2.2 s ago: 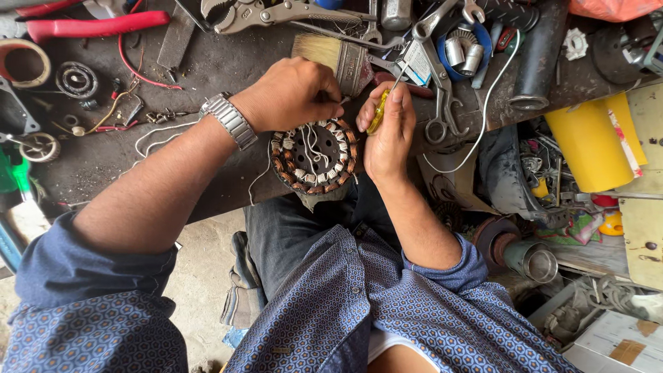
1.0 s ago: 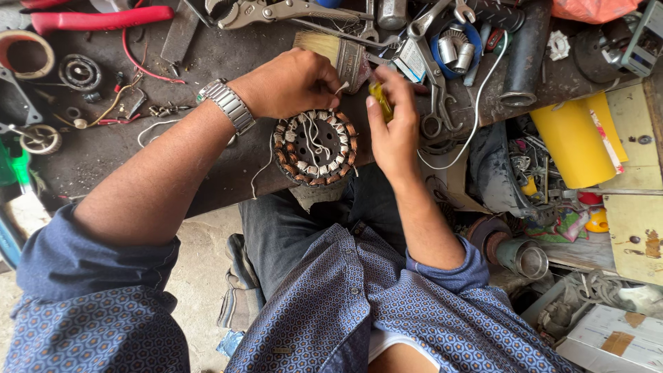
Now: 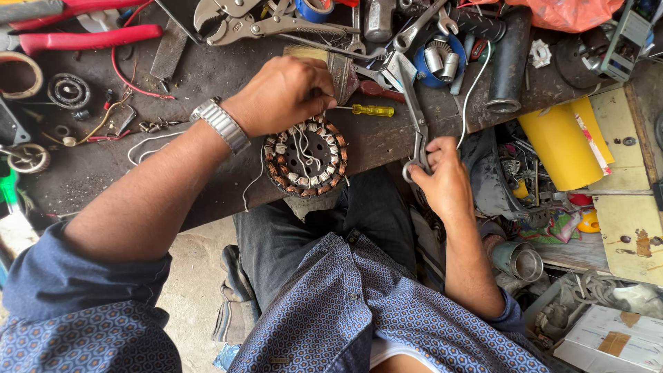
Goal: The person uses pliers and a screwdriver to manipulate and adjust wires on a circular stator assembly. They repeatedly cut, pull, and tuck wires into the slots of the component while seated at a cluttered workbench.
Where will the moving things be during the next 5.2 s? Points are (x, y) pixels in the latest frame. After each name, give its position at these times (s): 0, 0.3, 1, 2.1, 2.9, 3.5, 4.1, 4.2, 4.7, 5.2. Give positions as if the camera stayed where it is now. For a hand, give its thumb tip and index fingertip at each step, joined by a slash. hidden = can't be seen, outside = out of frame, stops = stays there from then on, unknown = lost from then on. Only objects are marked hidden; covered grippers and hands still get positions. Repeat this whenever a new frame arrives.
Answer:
large metal scissors: (418, 124) (416, 138) (383, 165) (353, 144) (345, 137) (424, 142) (422, 105) (417, 98) (411, 81) (402, 80)
left hand: (331, 103)/(327, 100) (327, 114)/(324, 106) (318, 111)/(318, 108) (329, 101)/(335, 91) (285, 27)/(279, 28) (331, 120)/(328, 114) (325, 98)/(320, 91) (320, 120)/(316, 110) (317, 109)/(310, 103) (312, 118)/(314, 112)
right hand: (411, 167)/(432, 150) (403, 174)/(418, 179) (376, 219)/(398, 208) (352, 193)/(389, 183) (353, 190)/(376, 190) (410, 185)/(423, 197) (413, 148)/(427, 150) (414, 141)/(425, 134) (427, 118)/(436, 97) (362, 121)/(362, 110)

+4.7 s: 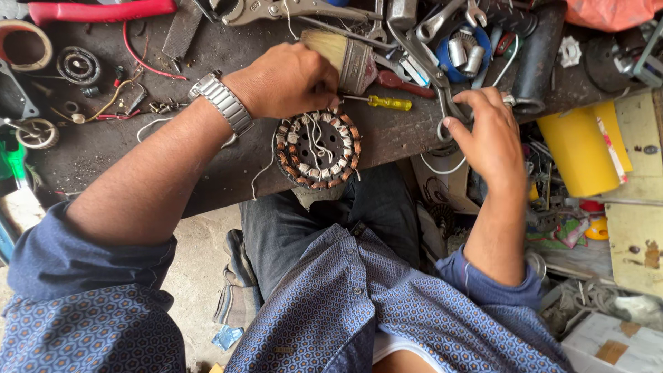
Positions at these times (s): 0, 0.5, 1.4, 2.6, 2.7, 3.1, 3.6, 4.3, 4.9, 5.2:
yellow-handled screwdriver: (379, 102) (373, 110) (365, 133) (366, 128) (367, 127) (371, 125) (371, 125) (365, 126) (422, 108) (403, 116)
left hand: (335, 102)/(329, 96) (329, 112)/(332, 106) (331, 113)/(334, 106) (330, 112)/(334, 105) (331, 113)/(336, 106) (342, 100)/(333, 97) (347, 68)/(322, 65) (345, 76)/(325, 69) (333, 130)/(345, 112) (339, 109)/(346, 106)
right hand: (447, 121)/(459, 100) (380, 119)/(381, 107) (371, 143)/(373, 130) (372, 135)/(371, 120) (374, 134)/(373, 120) (371, 130)/(372, 117) (377, 132)/(377, 118) (366, 131)/(367, 119) (425, 119)/(431, 105) (403, 123)/(407, 110)

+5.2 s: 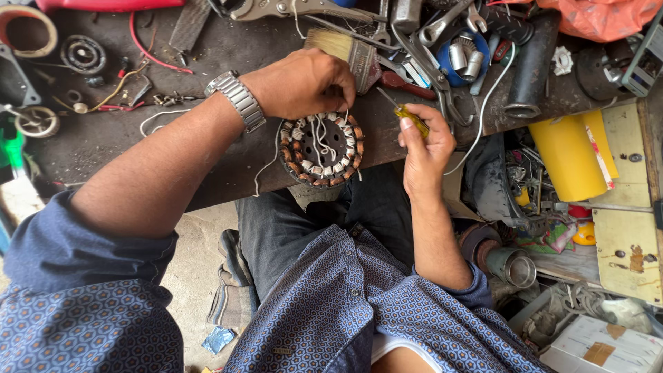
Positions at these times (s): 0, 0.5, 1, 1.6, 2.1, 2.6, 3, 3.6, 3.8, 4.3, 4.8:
yellow-handled screwdriver: (404, 114) (372, 127) (370, 131) (372, 128) (368, 131) (363, 133) (360, 135) (355, 136) (354, 138) (358, 142) (364, 127)
left hand: (341, 107)/(347, 104) (332, 90)/(336, 87) (336, 94)/(337, 92) (337, 101)/(337, 93) (336, 108)/(334, 100) (331, 107)/(335, 101) (332, 112)/(333, 103) (329, 113)/(331, 103) (330, 114)/(330, 102) (327, 108)/(334, 101) (328, 108)/(335, 101)
right hand: (403, 121)/(408, 108) (375, 133)/(377, 119) (373, 135)/(370, 124) (377, 140)/(373, 124) (372, 139)/(368, 127) (365, 144)/(365, 128) (359, 144)/(361, 133) (357, 147)/(359, 134) (356, 147)/(358, 135) (352, 141)/(354, 128) (361, 126)/(362, 122)

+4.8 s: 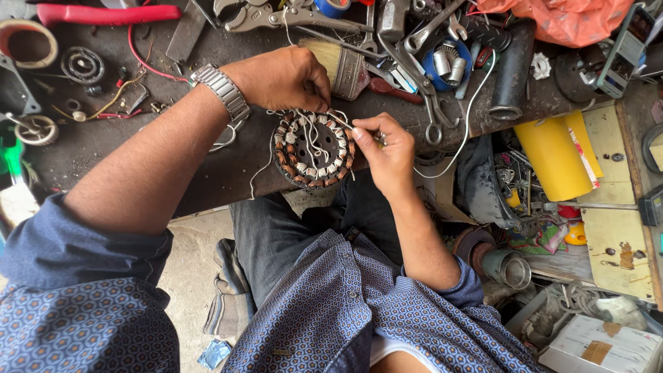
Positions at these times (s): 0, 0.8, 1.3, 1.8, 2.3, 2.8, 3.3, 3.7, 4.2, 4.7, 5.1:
yellow-handled screwdriver: (357, 130) (357, 125) (357, 121) (363, 130) (384, 116) (384, 112) (376, 119) (376, 119) (375, 117) (375, 115) (354, 128)
right hand: (355, 128)/(356, 125) (352, 124)/(351, 121) (354, 114)/(353, 116) (357, 126)/(360, 121) (373, 117)/(387, 107) (379, 117)/(385, 104) (369, 122)/(376, 108) (368, 122)/(374, 109) (367, 119)/(371, 104) (368, 118)/(372, 104) (349, 134)/(352, 117)

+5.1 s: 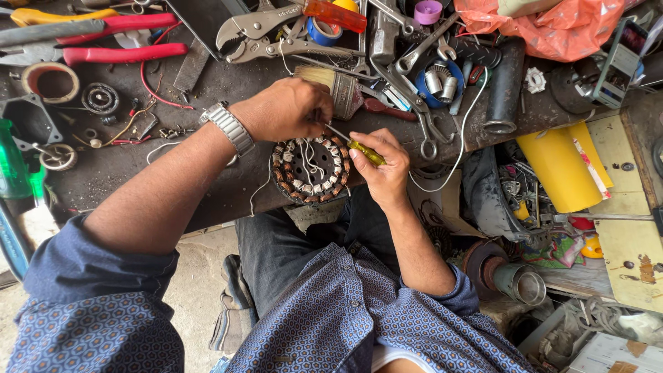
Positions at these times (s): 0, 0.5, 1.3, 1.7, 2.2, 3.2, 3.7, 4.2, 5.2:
yellow-handled screwdriver: (356, 146) (362, 152) (356, 145) (353, 135) (357, 132) (375, 131) (371, 131) (365, 130) (364, 130)
left hand: (320, 130)/(324, 121) (321, 128)/(323, 121) (329, 121)/(325, 116) (325, 115)/(324, 111) (325, 128)/(320, 121) (326, 134)/(323, 124) (331, 123)/(330, 116) (326, 127)/(323, 120) (325, 127)/(318, 121)
right hand: (352, 152)/(354, 136) (362, 152)/(363, 144) (356, 140)/(357, 136) (360, 130)/(357, 132) (371, 123)/(363, 122) (376, 137)/(377, 126) (374, 137)/(375, 127) (366, 136)/(368, 125) (367, 136)/(370, 125)

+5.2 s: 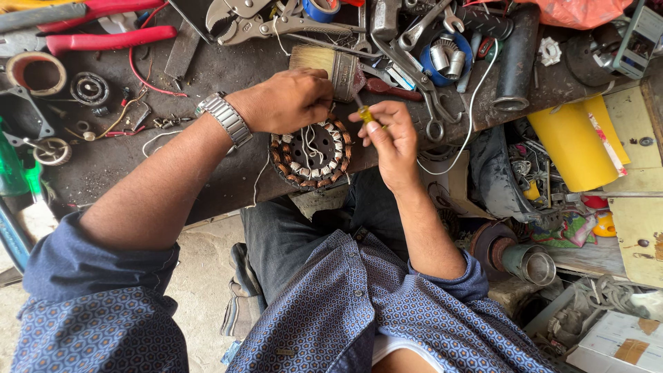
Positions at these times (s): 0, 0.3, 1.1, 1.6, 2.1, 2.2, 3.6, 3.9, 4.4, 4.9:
yellow-handled screwdriver: (366, 115) (377, 110) (362, 130) (383, 113) (371, 130) (368, 131) (360, 118) (376, 107) (366, 123) (368, 122)
left hand: (325, 114)/(317, 108) (327, 104)/(326, 98) (319, 113)/(315, 106) (319, 114)/(326, 108) (311, 83)/(315, 80) (304, 75)/(310, 72) (310, 58)/(303, 56) (310, 104)/(319, 91) (319, 103)/(320, 95) (320, 117)/(319, 112)
right hand: (369, 122)/(372, 110) (379, 121)/(383, 107) (363, 129)/(364, 123) (375, 129)/(384, 106) (374, 132)/(371, 125) (372, 134)/(369, 126) (370, 122)/(361, 112) (387, 111)/(379, 102) (372, 127)/(367, 119) (376, 126)/(370, 116)

